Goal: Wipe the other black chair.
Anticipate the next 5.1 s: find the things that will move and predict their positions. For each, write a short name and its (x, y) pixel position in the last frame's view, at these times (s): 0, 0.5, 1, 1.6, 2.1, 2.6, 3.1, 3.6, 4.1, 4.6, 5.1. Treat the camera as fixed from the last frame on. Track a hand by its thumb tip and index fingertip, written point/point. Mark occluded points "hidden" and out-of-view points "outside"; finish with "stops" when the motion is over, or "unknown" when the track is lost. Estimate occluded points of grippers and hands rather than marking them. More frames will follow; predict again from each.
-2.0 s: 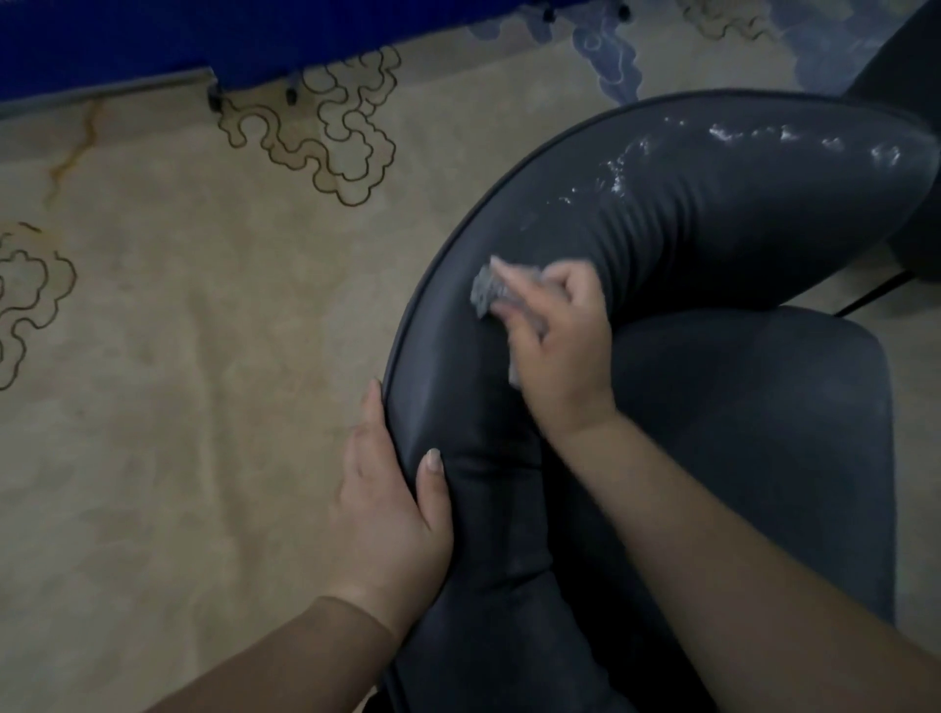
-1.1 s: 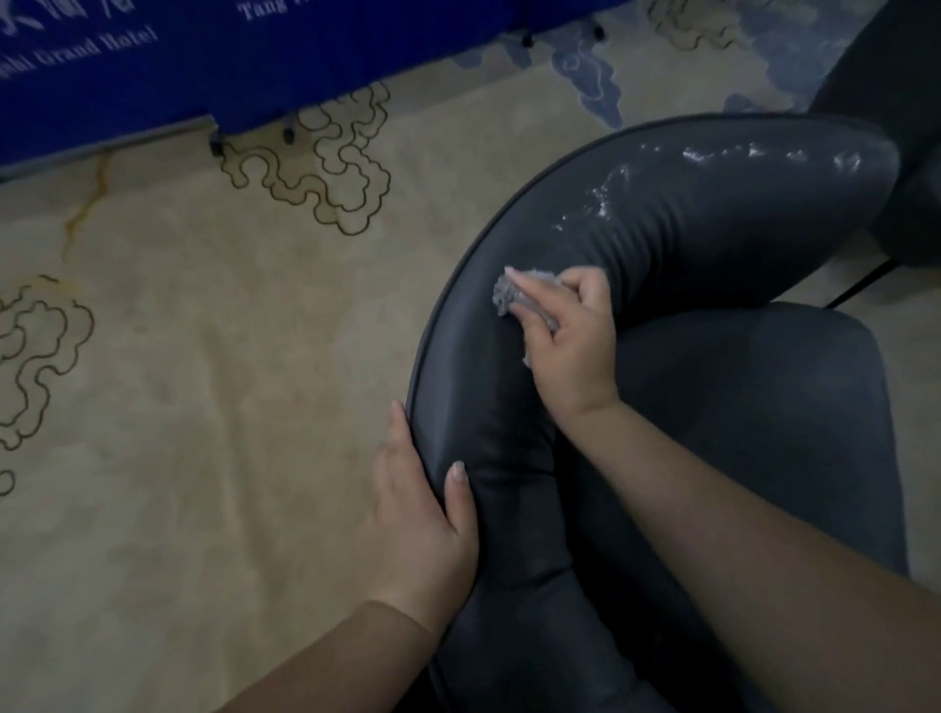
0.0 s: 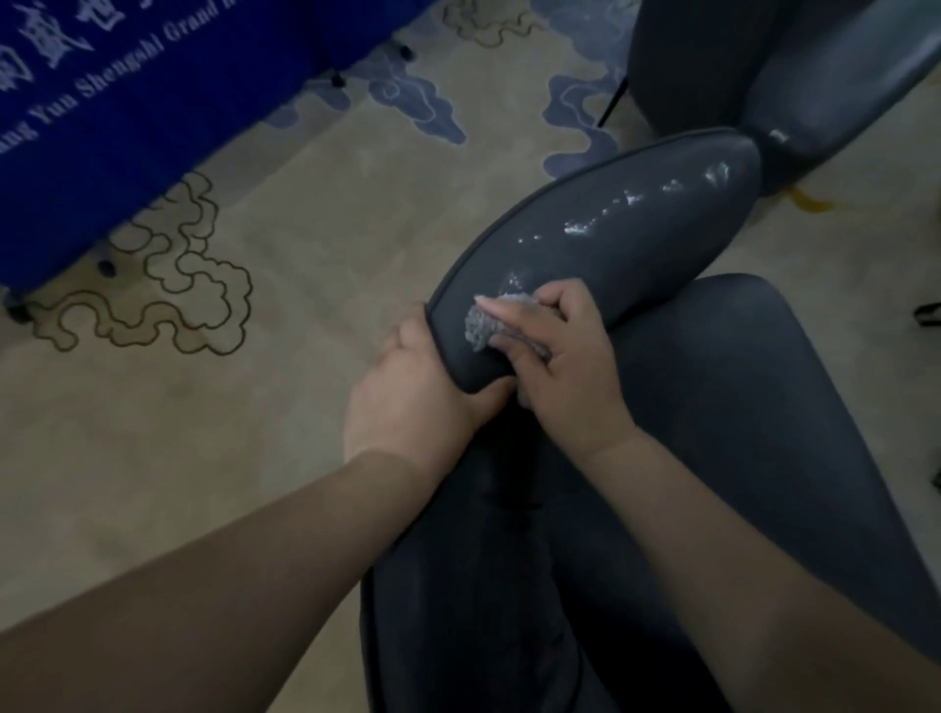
gray rag: (504, 328) (531, 260) (569, 231) (565, 237) (588, 237) (625, 217) (611, 223) (655, 256) (640, 221) (652, 197) (670, 189)
left hand: (512, 375)/(427, 307) (511, 369)/(423, 297) (502, 364)/(423, 296) (509, 368)/(427, 299) (532, 295)/(480, 211) (597, 258)/(560, 173) (591, 261)/(568, 177) (608, 257)/(571, 173) (604, 242)/(566, 171) (604, 244)/(596, 148) (604, 240)/(601, 149)
right hand: (498, 330)/(484, 291) (524, 266)/(516, 230) (559, 231)/(558, 196) (550, 239)/(555, 206) (577, 227)/(589, 193) (622, 211)/(636, 181) (598, 232)/(599, 189) (644, 259)/(659, 210) (625, 227)/(640, 183) (650, 192)/(668, 158) (654, 187)/(676, 157)

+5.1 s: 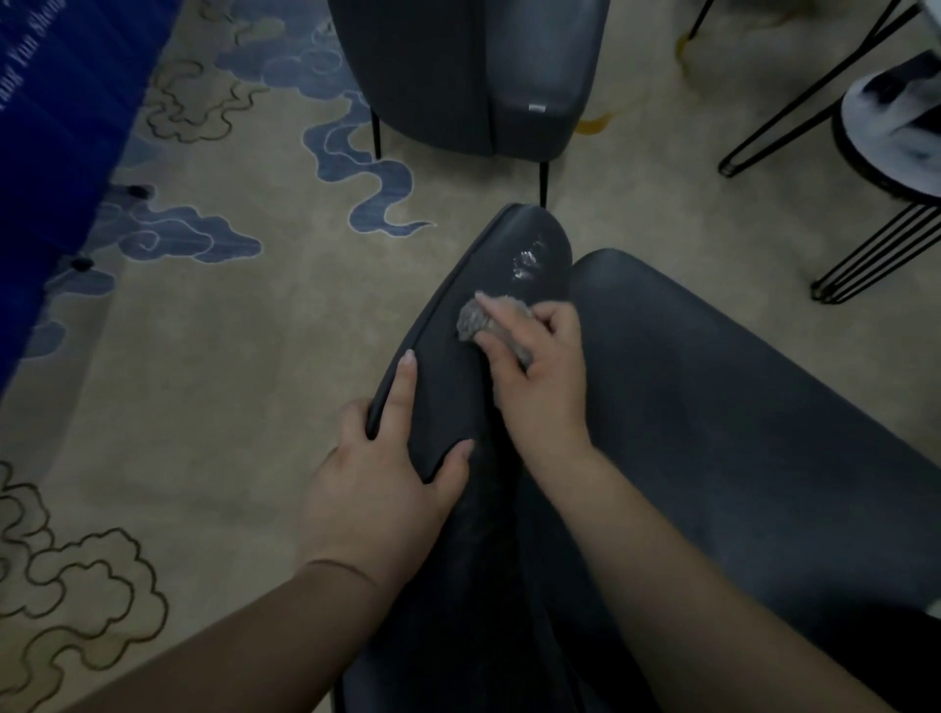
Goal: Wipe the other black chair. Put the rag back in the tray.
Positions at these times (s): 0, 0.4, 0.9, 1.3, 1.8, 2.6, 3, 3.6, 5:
gray rag: (496, 325) (501, 321) (511, 246) (525, 234) (559, 239) (504, 327) (543, 324) (536, 578) (248, 162)
left hand: (469, 444)/(402, 348) (471, 444)/(403, 345) (471, 442)/(406, 344) (471, 442)/(404, 344) (470, 439)/(402, 343) (467, 441)/(401, 348) (464, 437)/(395, 346) (452, 436)/(399, 357) outside
right hand: (478, 330)/(480, 291) (481, 327)/(481, 286) (502, 247)/(506, 212) (515, 236)/(517, 200) (557, 242)/(554, 221) (500, 330)/(507, 289) (534, 331)/(545, 298) (536, 578)/(526, 536) (210, 116)/(275, 93)

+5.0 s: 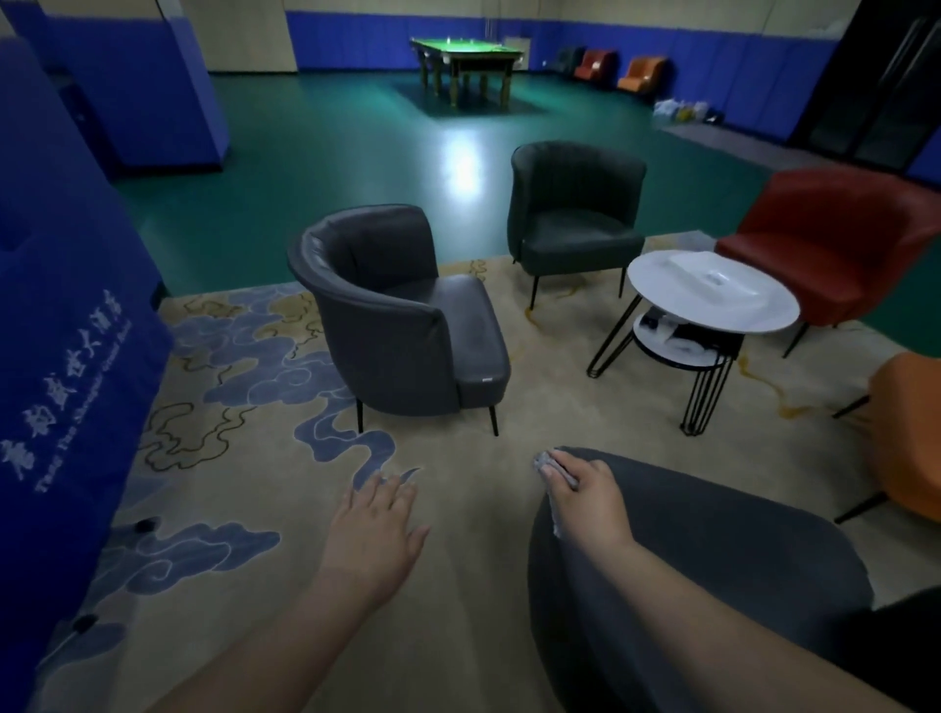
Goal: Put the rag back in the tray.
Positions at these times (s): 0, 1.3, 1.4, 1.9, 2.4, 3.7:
gray rag: (554, 473) (580, 316) (597, 308) (634, 290) (670, 267) (739, 249)
left hand: (428, 515)/(413, 470) (486, 305)/(493, 290) (505, 298)/(512, 286) (553, 276)/(558, 267) (601, 250)/(606, 245) (698, 234)/(703, 232)
right hand: (549, 465)/(548, 451) (576, 306)/(581, 309) (594, 298)/(596, 302) (634, 278)/(634, 283) (672, 259)/(673, 261) (743, 243)/(749, 243)

